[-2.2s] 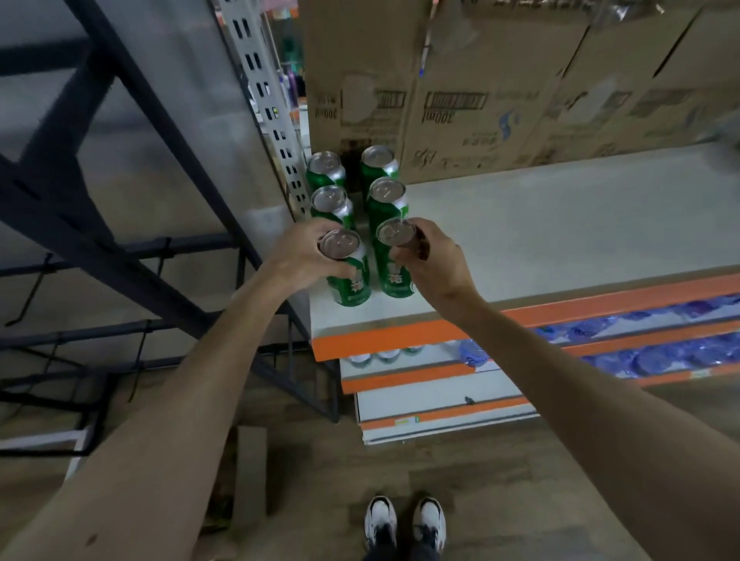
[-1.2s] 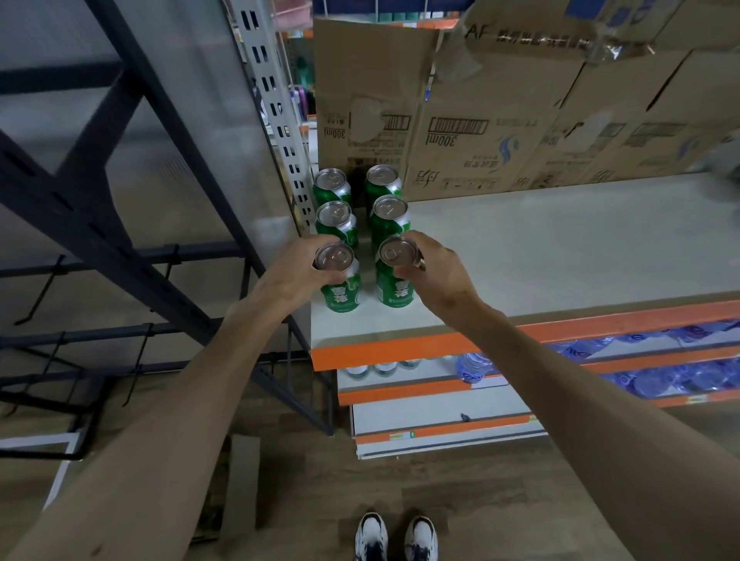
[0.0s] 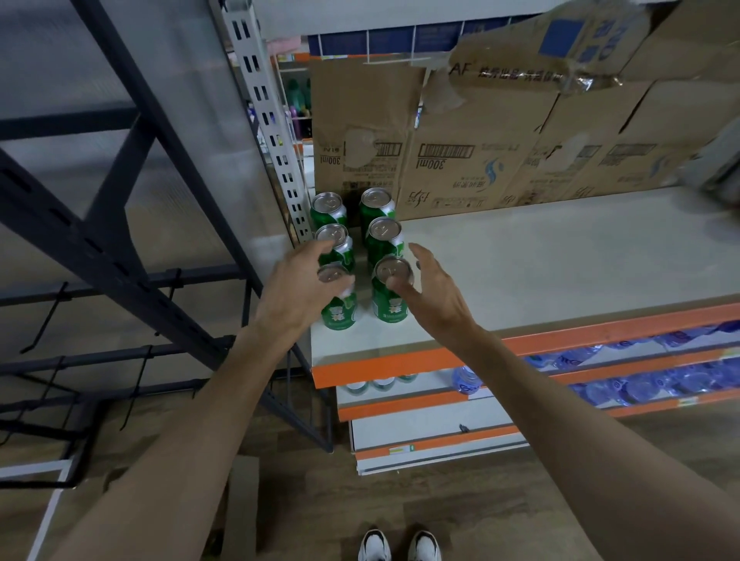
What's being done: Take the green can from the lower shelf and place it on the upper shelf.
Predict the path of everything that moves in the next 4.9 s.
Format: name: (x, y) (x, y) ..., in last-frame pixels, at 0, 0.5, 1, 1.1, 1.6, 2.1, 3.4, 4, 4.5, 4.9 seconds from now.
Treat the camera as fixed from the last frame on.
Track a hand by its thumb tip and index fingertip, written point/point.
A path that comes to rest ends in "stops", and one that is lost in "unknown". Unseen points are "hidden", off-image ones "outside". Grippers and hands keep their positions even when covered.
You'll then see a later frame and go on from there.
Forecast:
left hand: (353, 279)/(338, 243) (721, 296)/(704, 264) outside outside outside outside outside outside outside outside
right hand: (389, 274)/(406, 249) outside unknown

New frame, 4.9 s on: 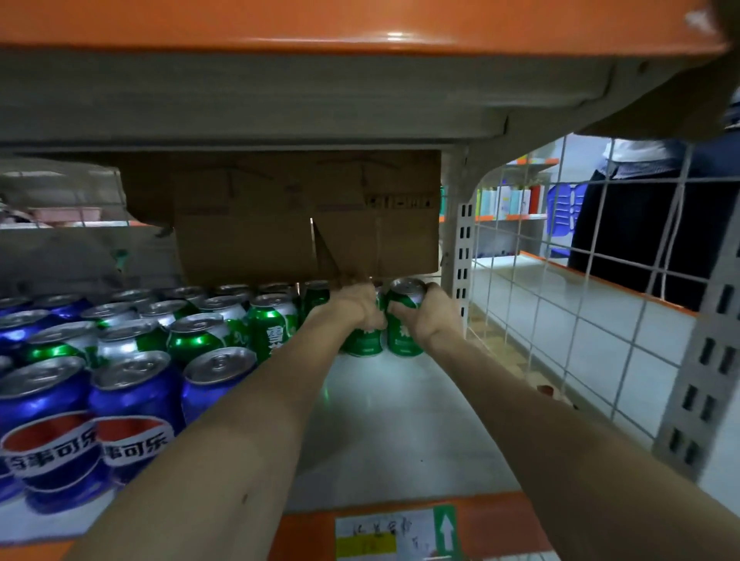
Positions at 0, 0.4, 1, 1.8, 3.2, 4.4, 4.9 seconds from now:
green soda can: (363, 326) (376, 333) (383, 247) hidden hidden outside outside
green soda can: (405, 317) (421, 323) (683, 225) hidden hidden outside outside
left hand: (385, 316)/(364, 291) (400, 334)/(377, 300) (461, 150)/(356, 155) unknown
right hand: (391, 303)/(417, 298) (412, 314)/(431, 301) (592, 190)/(592, 195) unknown

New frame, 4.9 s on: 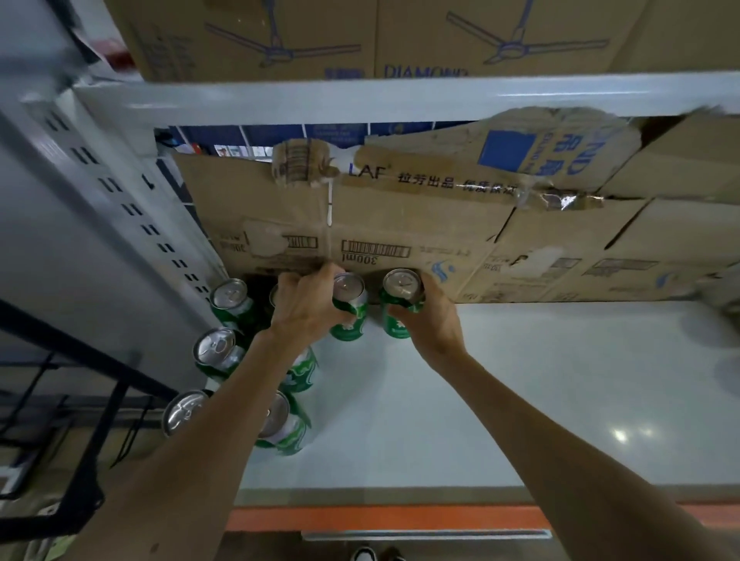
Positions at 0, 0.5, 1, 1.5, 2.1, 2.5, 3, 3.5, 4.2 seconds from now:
left hand: (357, 314)/(344, 276) (363, 315)/(347, 277) (363, 318)/(351, 277) (362, 318)/(350, 277) (373, 325)/(343, 278) (653, 390)/(655, 367) unknown
right hand: (387, 309)/(404, 275) (393, 319)/(409, 281) (402, 319)/(415, 277) (401, 320)/(417, 277) (445, 326)/(473, 303) (711, 417)/(694, 407) unknown

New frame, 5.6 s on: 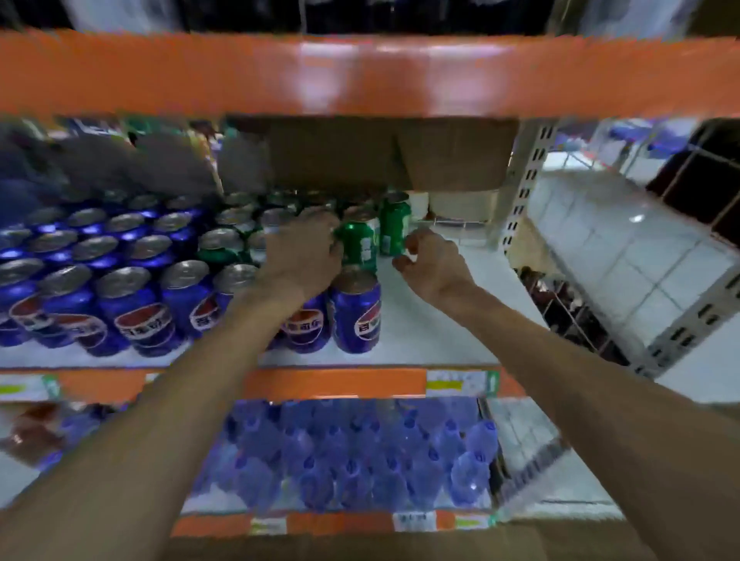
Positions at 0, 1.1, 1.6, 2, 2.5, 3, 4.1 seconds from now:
green soda can: (356, 242) (354, 223) (399, 215) (450, 214) hidden hidden hidden
green soda can: (395, 223) (395, 232) (460, 216) (608, 279) hidden hidden hidden
left hand: (337, 242)/(337, 228) (377, 199)/(340, 184) (426, 180)/(380, 191) (518, 172)/(462, 98) unknown
right hand: (397, 255)/(406, 247) (382, 211)/(399, 204) (454, 196)/(463, 189) (576, 277)/(576, 220) unknown

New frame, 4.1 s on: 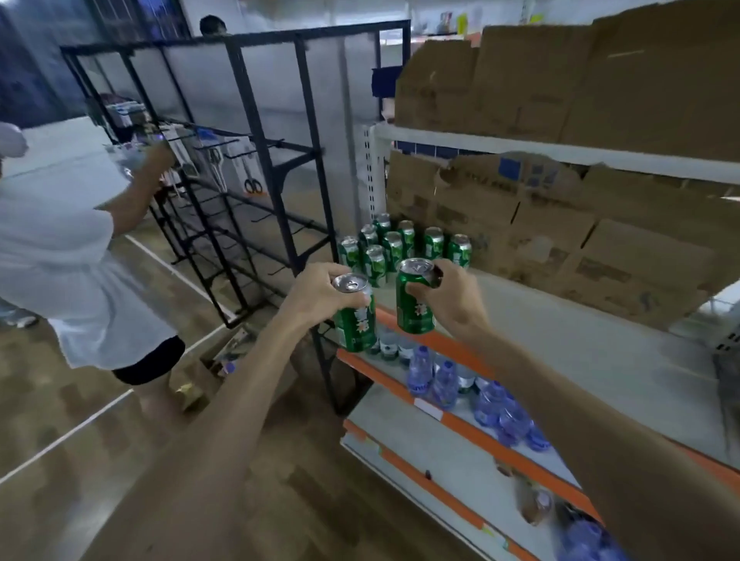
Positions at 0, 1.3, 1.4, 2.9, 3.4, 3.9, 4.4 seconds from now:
green soda can: (355, 312) (410, 240) (413, 242) (417, 249) stops
green soda can: (416, 296) (439, 252) (440, 250) (443, 259) stops
left hand: (372, 298)/(355, 272) (419, 240)/(426, 228) (421, 243)/(428, 229) (418, 256)/(430, 241) (420, 255)/(432, 244) (421, 254)/(429, 242) (422, 252)/(431, 232)
right hand: (407, 282)/(425, 280) (438, 246)/(455, 243) (438, 245)/(452, 242) (438, 259)/(454, 250) (439, 259)/(449, 250) (440, 261)/(449, 250) (441, 252)/(468, 247)

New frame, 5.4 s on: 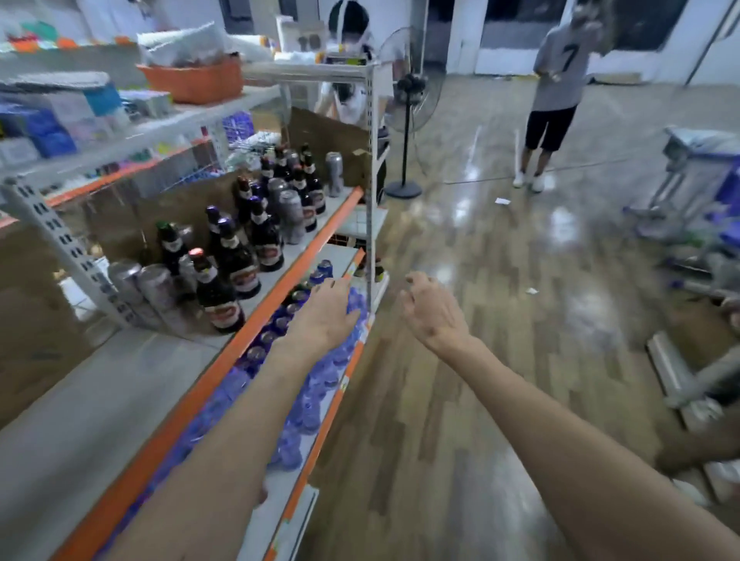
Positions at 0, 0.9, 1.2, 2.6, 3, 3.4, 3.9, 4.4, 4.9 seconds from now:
green soda can: hidden hidden hidden (304, 272) (304, 272) (306, 270) (341, 238) (383, 198) (374, 171)
green soda can: hidden hidden hidden (291, 271) (291, 271) (295, 268) (332, 233) (378, 190) (354, 169)
left hand: (356, 311)/(344, 289) (431, 212)/(426, 208) (412, 200)/(404, 197) (303, 272)/(299, 276) (300, 279)/(287, 279) (304, 270)/(290, 269) unknown
right hand: (407, 292)/(407, 282) (452, 199)/(451, 198) (427, 184)/(424, 186) (305, 253)/(302, 254) (294, 275)/(283, 268) (294, 269)/(290, 264) unknown

